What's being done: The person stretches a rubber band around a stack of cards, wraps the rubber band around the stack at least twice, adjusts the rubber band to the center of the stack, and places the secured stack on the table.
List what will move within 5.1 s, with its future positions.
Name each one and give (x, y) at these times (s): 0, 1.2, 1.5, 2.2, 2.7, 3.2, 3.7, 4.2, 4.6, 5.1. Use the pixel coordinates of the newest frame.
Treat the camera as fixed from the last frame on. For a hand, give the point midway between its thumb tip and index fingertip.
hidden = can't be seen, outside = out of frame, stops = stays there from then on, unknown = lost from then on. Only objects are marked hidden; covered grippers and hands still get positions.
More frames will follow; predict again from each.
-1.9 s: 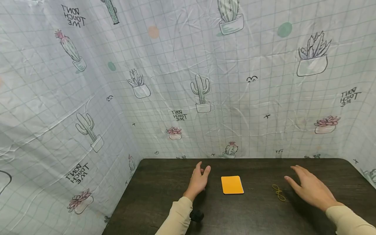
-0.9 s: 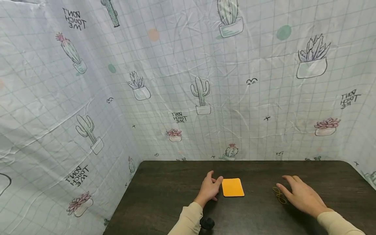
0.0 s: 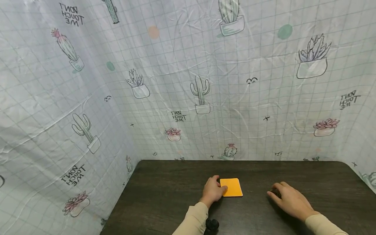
stack of orange cards: (231, 187) (231, 186) (231, 186) (231, 182) (230, 181) (229, 180) (229, 178) (229, 178) (231, 178) (239, 179)
yellow rubber band: hidden hidden hidden (268, 184) (271, 173) (270, 169) (272, 170) (274, 171) (270, 170) (257, 168)
left hand: (229, 180) (230, 182) (229, 180) (230, 179) (230, 178) (228, 176) (228, 176) (229, 175) (231, 174) (238, 173)
right hand: (273, 192) (277, 191) (277, 187) (272, 173) (278, 166) (277, 161) (277, 159) (276, 158) (269, 161) (256, 162)

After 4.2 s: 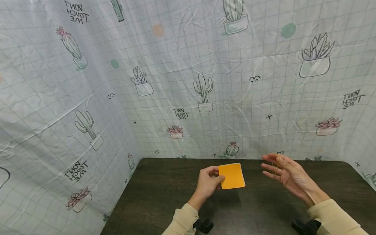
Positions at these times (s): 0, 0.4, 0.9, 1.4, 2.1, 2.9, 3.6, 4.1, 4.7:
stack of orange cards: (231, 176) (234, 176) (241, 177) (241, 175) (238, 171) (234, 166) (230, 165) (232, 166) (228, 162)
yellow rubber band: (276, 169) (273, 168) (259, 166) (243, 169) (240, 168) (238, 173) (233, 179) (230, 169) (232, 166)
left hand: (231, 173) (233, 172) (240, 171) (239, 170) (237, 168) (232, 163) (229, 164) (231, 164) (229, 161)
right hand: (279, 156) (271, 159) (258, 161) (248, 165) (244, 171) (245, 186) (239, 198) (238, 185) (249, 168)

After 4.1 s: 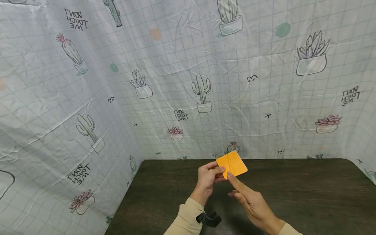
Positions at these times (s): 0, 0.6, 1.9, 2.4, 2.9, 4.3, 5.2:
stack of orange cards: (231, 165) (228, 161) (225, 160) (226, 162) (229, 166) (236, 173) (238, 177)
yellow rubber band: (230, 168) (231, 166) (229, 174) (231, 176) (234, 176) (238, 177) (240, 180)
left hand: (231, 164) (228, 161) (224, 159) (225, 161) (228, 164) (234, 169) (236, 172)
right hand: (237, 184) (248, 168) (248, 166) (248, 169) (247, 172) (252, 170) (252, 169)

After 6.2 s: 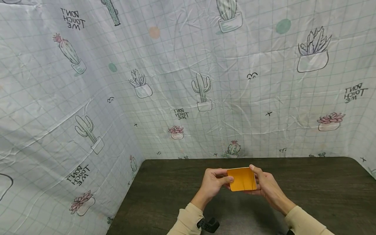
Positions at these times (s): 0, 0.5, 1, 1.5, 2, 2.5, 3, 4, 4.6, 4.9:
stack of orange cards: (241, 179) (243, 181) (238, 172) (235, 169) (238, 172) (239, 173) (241, 178) (245, 182) stops
yellow rubber band: (245, 181) (246, 183) (241, 173) (239, 171) (240, 172) (241, 174) (242, 178) (245, 183) stops
left hand: (240, 174) (240, 176) (235, 168) (234, 166) (236, 168) (237, 169) (239, 173) stops
right hand: (254, 168) (256, 168) (255, 171) (251, 181) (248, 182) (246, 184) (254, 166) (247, 167) (248, 168) (250, 169)

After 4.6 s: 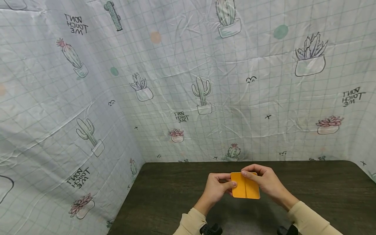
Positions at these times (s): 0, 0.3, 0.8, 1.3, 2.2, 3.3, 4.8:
stack of orange cards: (245, 185) (243, 184) (244, 185) (243, 184) (238, 177) (236, 178) (238, 191)
yellow rubber band: (246, 186) (243, 185) (244, 185) (243, 184) (237, 177) (236, 178) (238, 191)
left hand: (243, 178) (241, 178) (242, 178) (241, 178) (236, 173) (235, 174) (235, 187)
right hand: (248, 171) (250, 171) (249, 171) (247, 173) (245, 186) (251, 170) (252, 187)

